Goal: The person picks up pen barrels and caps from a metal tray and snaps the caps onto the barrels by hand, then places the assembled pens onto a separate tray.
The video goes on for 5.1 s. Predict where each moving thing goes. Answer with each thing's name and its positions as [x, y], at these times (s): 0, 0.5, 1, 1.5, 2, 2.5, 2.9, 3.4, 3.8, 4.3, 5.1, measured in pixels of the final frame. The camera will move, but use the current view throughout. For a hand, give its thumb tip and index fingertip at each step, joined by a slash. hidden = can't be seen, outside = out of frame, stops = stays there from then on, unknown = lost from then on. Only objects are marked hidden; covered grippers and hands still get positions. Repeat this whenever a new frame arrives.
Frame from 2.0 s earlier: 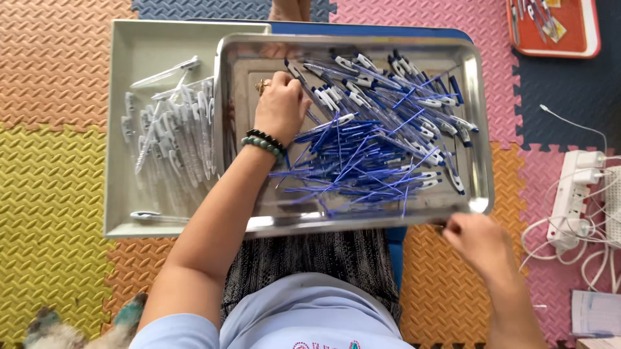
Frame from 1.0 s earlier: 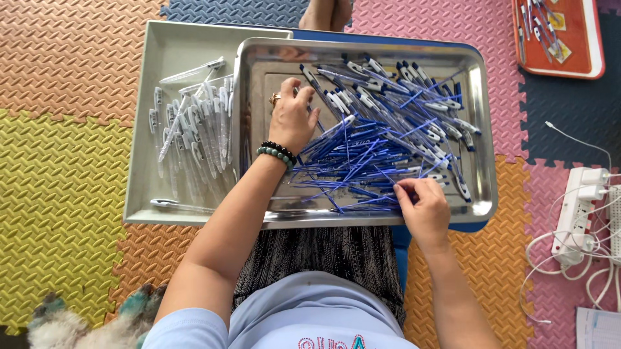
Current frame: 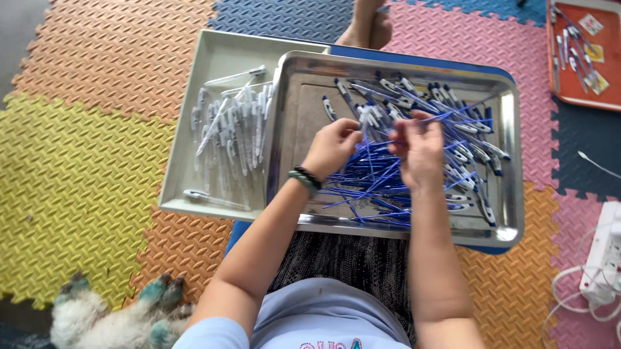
thin blue ink refill: [427, 119] [409, 124] [410, 142] [408, 150] [407, 151] [405, 153] [425, 143] [429, 138] [447, 140] [423, 140] [441, 145]
clear pen with white clip: [365, 128] [367, 139] [366, 141] [367, 142] [367, 143] [367, 143] [373, 157] [376, 164] [366, 173] [363, 169] [355, 158]
left hand: [361, 132]/[362, 126] [368, 146]/[373, 130] [367, 145]/[371, 127] [370, 147]/[372, 129] [369, 148]/[370, 130] [368, 148]/[369, 131] [373, 163]/[380, 147] [374, 171]/[385, 157] [365, 171]/[383, 143] [360, 164]/[377, 130] [375, 162]/[376, 158]
right hand: [412, 117]/[416, 115] [384, 127]/[387, 127] [376, 133]/[386, 135] [372, 135]/[382, 138] [370, 139]/[381, 141] [370, 137]/[381, 141] [391, 130]/[394, 126] [401, 124]/[390, 128] [426, 119]/[415, 121] [388, 128]/[381, 140] [411, 122]/[402, 131]

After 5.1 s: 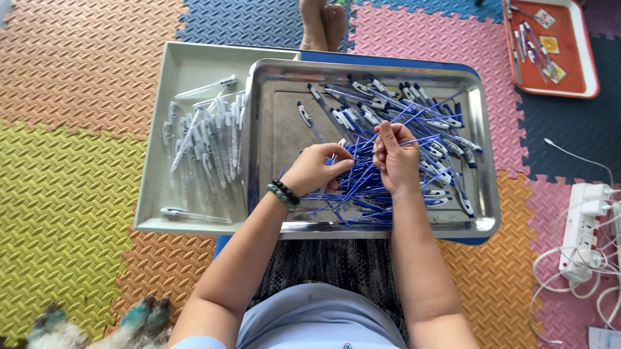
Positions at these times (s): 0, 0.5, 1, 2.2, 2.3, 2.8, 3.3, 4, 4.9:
thin blue ink refill: [415, 142] [398, 140] [392, 126] [386, 131] [386, 132] [382, 135] [375, 139] [401, 131] [427, 130]
clear pen with white clip: [311, 123] [311, 123] [311, 123] [344, 144] [345, 145] [347, 147] [347, 146] [349, 156] [351, 176]
left hand: [354, 162]/[354, 158] [221, 144]/[198, 105] [318, 125]/[302, 103] [346, 148]/[350, 126] [347, 148]/[351, 127] [349, 148]/[352, 127] [349, 147]/[351, 128] [350, 156]/[358, 140] [350, 180]/[366, 155]
right hand: [385, 121]/[377, 130] [358, 133]/[366, 124] [373, 126]/[379, 124] [354, 132]/[362, 131] [355, 132]/[362, 132] [354, 133]/[361, 133] [351, 135]/[359, 135] [375, 133]/[376, 125] [412, 118]/[399, 122]

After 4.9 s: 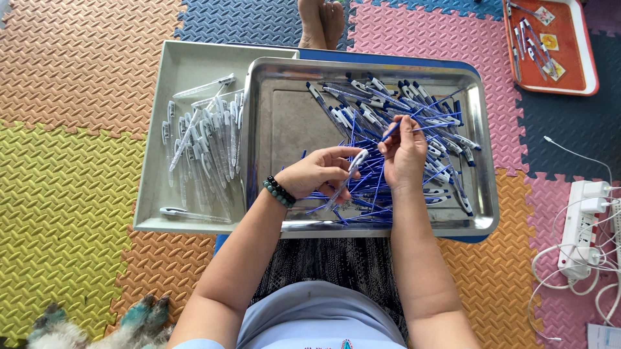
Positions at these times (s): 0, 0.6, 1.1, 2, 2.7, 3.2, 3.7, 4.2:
thin blue ink refill: [424, 128] [410, 130] [411, 130] [396, 123] [409, 125] [407, 130] [444, 126] [504, 152]
clear pen with white clip: [348, 174] [336, 173] [337, 185] hidden hidden hidden hidden hidden
clear pen with white clip: [323, 106] [323, 106] [323, 106] [323, 106] [323, 106] [306, 102] [275, 90] [263, 95]
left hand: [348, 178]/[364, 153] [336, 168]/[353, 139] [350, 166]/[357, 157] [235, 141]/[228, 108] [319, 125]/[332, 111] [319, 117]/[315, 108] [280, 109]/[278, 97] [263, 107]/[262, 100]
right hand: [409, 116]/[397, 120] [383, 119]/[374, 133] [391, 118]/[378, 133] [368, 126]/[380, 114] [388, 124]/[389, 116] [380, 125]/[385, 117] [415, 117]/[419, 117] [477, 138]/[482, 139]

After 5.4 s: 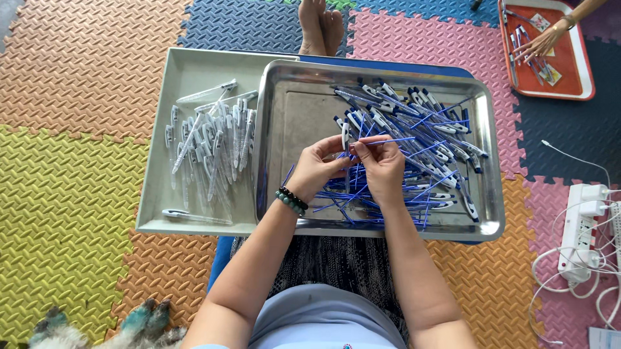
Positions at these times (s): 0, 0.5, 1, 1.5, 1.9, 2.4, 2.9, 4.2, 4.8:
thin blue ink refill: [386, 142] [384, 146] [383, 149] [405, 144] [406, 148] [429, 147] [400, 146] [426, 148] [416, 140]
clear pen with white clip: [346, 151] [349, 153] [350, 154] [352, 162] [360, 174] [357, 184] [354, 179] [331, 155] hidden
left hand: [352, 160]/[348, 135] [357, 162]/[350, 137] [358, 162]/[350, 137] [361, 170]/[357, 145] [362, 185]/[368, 160] [358, 191]/[368, 158] [353, 179]/[361, 147] [337, 165]/[341, 136] [262, 130]/[254, 101]
right hand: [355, 141]/[359, 142] [355, 142]/[361, 144] [353, 143]/[360, 145] [373, 140]/[380, 131] [375, 137]/[370, 145] [408, 131]/[397, 135] [372, 137]/[364, 149] [398, 130]/[395, 140] [390, 135]/[402, 126]

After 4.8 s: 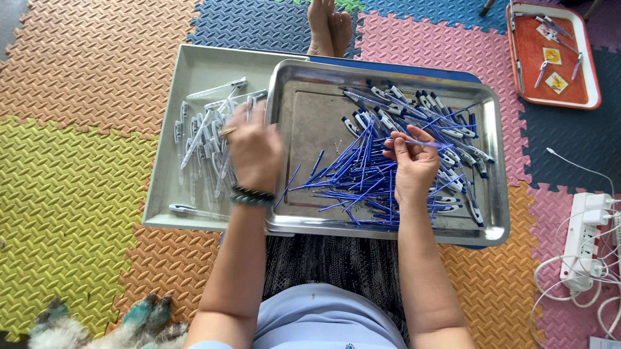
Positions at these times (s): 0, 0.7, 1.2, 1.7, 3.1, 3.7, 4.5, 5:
thin blue ink refill: [423, 143] [409, 145] [397, 147] [401, 147] [390, 161] [388, 166] [416, 162] [420, 162]
clear pen with white clip: [355, 132] [334, 134] [305, 109] [341, 153] [354, 164] [354, 165] [364, 177] [364, 181]
left hand: [270, 129]/[263, 100] [328, 137]/[331, 133] [302, 89]/[302, 84] [342, 148]/[342, 123] [357, 171]/[355, 136] [360, 171]/[355, 135] [364, 189]/[373, 160] [363, 194]/[376, 166]
right hand: [397, 138]/[409, 129] [384, 141]/[386, 147] [372, 148]/[377, 153] [372, 147]/[376, 145] [357, 155]/[369, 157] [358, 157]/[368, 160] [383, 144]/[377, 150] [394, 141]/[381, 141]

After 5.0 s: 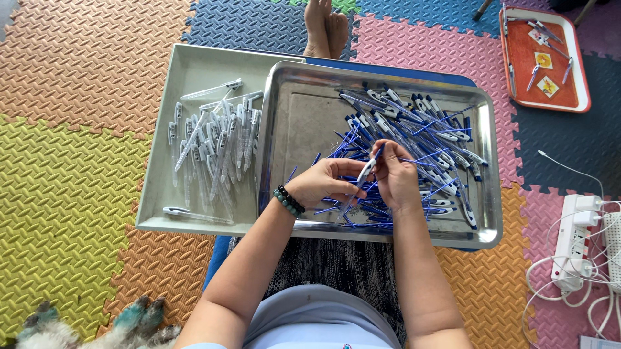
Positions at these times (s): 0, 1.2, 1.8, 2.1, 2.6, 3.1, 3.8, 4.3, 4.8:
thin blue ink refill: [415, 163] [430, 161] [431, 163] [424, 156] [415, 160] [427, 150] [436, 145] stops
clear pen with white clip: [360, 181] [346, 198] [339, 185] [330, 154] hidden hidden hidden hidden hidden
clear pen with white clip: hidden hidden hidden hidden hidden [367, 132] [347, 134] [341, 132] [346, 119]
left hand: [359, 194]/[371, 166] [349, 194]/[371, 167] [359, 173]/[359, 175] [334, 164]/[346, 151] [246, 129]/[244, 113] [365, 144]/[373, 140] [339, 120]/[340, 118] [321, 125]/[329, 122] [342, 118]/[339, 103]
right hand: [390, 142]/[377, 142] [411, 137]/[400, 148] [415, 139]/[400, 147] [389, 141]/[381, 153] [383, 143]/[393, 135] [408, 143]/[419, 139] [413, 140]/[419, 141] [411, 140]/[415, 141] [411, 140]/[413, 140]

